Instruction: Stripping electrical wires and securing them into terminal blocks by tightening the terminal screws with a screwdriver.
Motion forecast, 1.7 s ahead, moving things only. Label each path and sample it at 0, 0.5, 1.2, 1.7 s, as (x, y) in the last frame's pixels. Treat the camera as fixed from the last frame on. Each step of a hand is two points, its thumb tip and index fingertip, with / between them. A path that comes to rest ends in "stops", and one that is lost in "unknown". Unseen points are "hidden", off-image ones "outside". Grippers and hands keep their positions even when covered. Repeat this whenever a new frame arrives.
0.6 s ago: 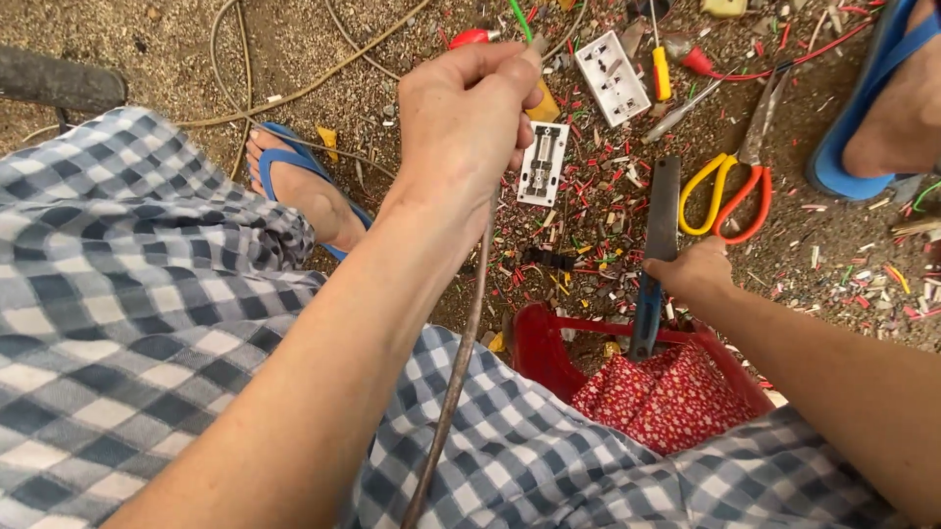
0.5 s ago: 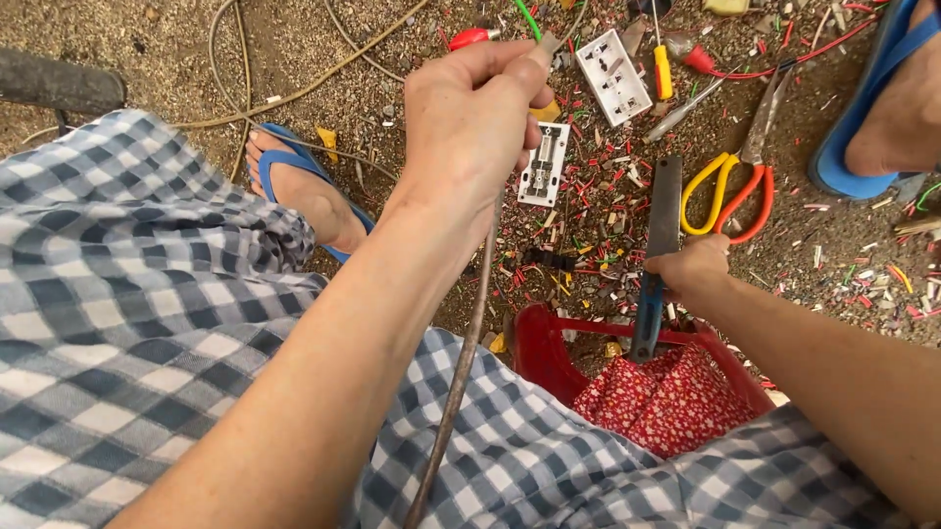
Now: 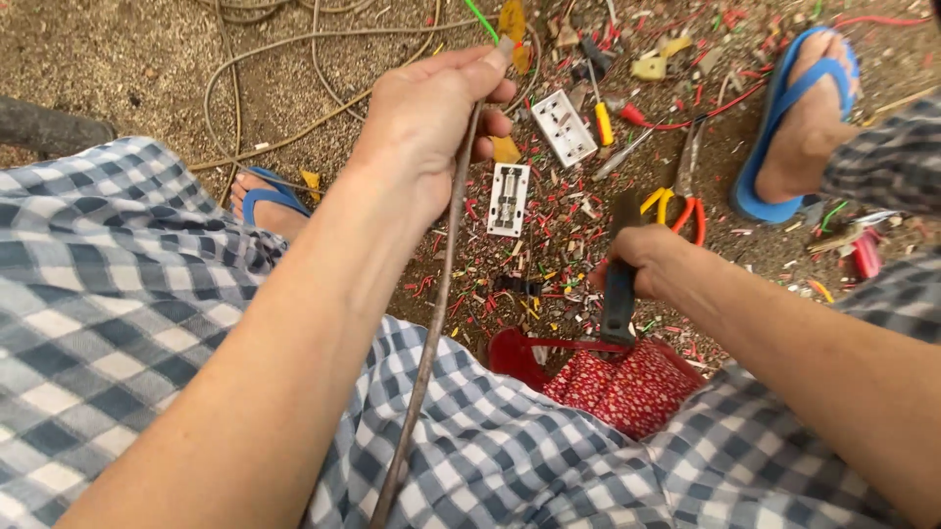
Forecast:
grey electrical cable: (444, 279) (428, 291) (421, 296) (410, 296)
knife with blue handle: (622, 270) (747, 77) (627, 193) (634, 185)
left hand: (491, 59)/(506, 55) (481, 52)/(500, 57) (491, 26)/(502, 61) (491, 20)/(504, 47)
right hand: (615, 246)/(626, 246) outside (550, 103)/(511, 40) (554, 88)/(512, 40)

